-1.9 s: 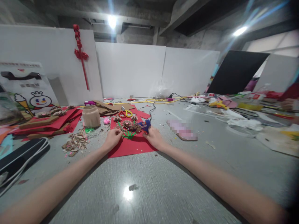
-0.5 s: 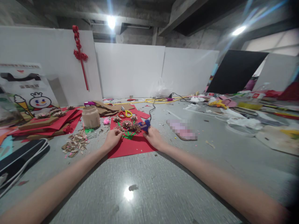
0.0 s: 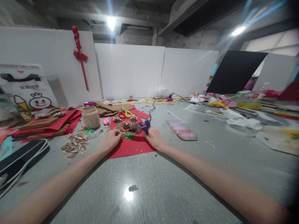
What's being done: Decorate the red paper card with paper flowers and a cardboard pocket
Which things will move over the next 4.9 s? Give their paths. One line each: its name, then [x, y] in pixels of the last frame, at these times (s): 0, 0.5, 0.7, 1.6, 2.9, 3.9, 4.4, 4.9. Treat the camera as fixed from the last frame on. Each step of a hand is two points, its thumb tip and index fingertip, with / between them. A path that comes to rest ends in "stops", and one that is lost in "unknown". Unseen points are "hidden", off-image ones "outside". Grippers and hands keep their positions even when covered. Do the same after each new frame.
blue hot glue gun: [147, 126] [148, 124] [150, 119] [151, 124] [156, 124] stops
left hand: [123, 133]/[122, 139] [123, 133]/[123, 138] [122, 133]/[122, 138] [122, 133]/[122, 138] [123, 125]/[122, 127] [125, 132]/[126, 133] [126, 133]/[122, 135] [128, 129]/[127, 131]
right hand: [145, 133]/[144, 129] [145, 131]/[147, 127] [149, 123]/[151, 121] [159, 125]/[156, 122] [141, 131]/[138, 127] [141, 131]/[139, 127] stops

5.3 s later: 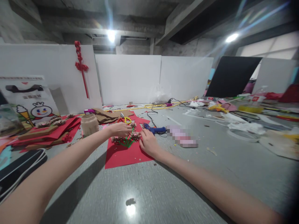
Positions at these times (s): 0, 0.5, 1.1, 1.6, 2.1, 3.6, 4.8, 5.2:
left hand: [128, 134]/[126, 136] [126, 132]/[124, 133] [119, 156]/[129, 158] stops
right hand: [140, 138]/[139, 136] [140, 139]/[139, 137] [132, 136]/[126, 135] [131, 138]/[126, 139] stops

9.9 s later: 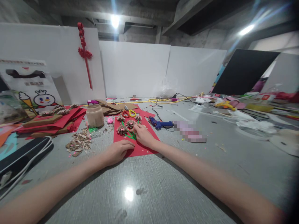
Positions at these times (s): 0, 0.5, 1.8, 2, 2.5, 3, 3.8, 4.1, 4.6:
left hand: [128, 149]/[136, 150] [128, 148]/[136, 150] [128, 149]/[136, 150] [128, 149]/[136, 150] [128, 149]/[136, 150] [122, 144]/[125, 140] [121, 145]/[123, 143] [114, 144]/[116, 144] [127, 144]/[131, 140]

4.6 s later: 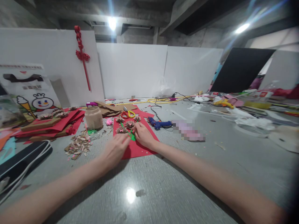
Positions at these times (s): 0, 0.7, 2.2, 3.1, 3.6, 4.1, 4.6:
left hand: [126, 146]/[130, 141] [129, 155]/[116, 162] [130, 167]/[121, 151] [111, 130]/[114, 131] [95, 134]/[100, 133] [111, 129]/[112, 130] unknown

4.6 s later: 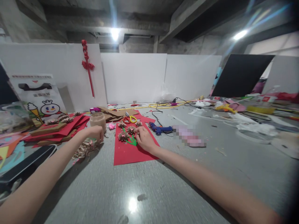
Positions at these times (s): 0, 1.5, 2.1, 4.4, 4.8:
round brown cardboard pot: [98, 121] [98, 121] [98, 121] [106, 112] [114, 112]
right hand: [138, 134]/[135, 134] [145, 128]/[142, 128] [144, 128]/[143, 129] [140, 131]/[138, 131] [129, 111]/[122, 114]

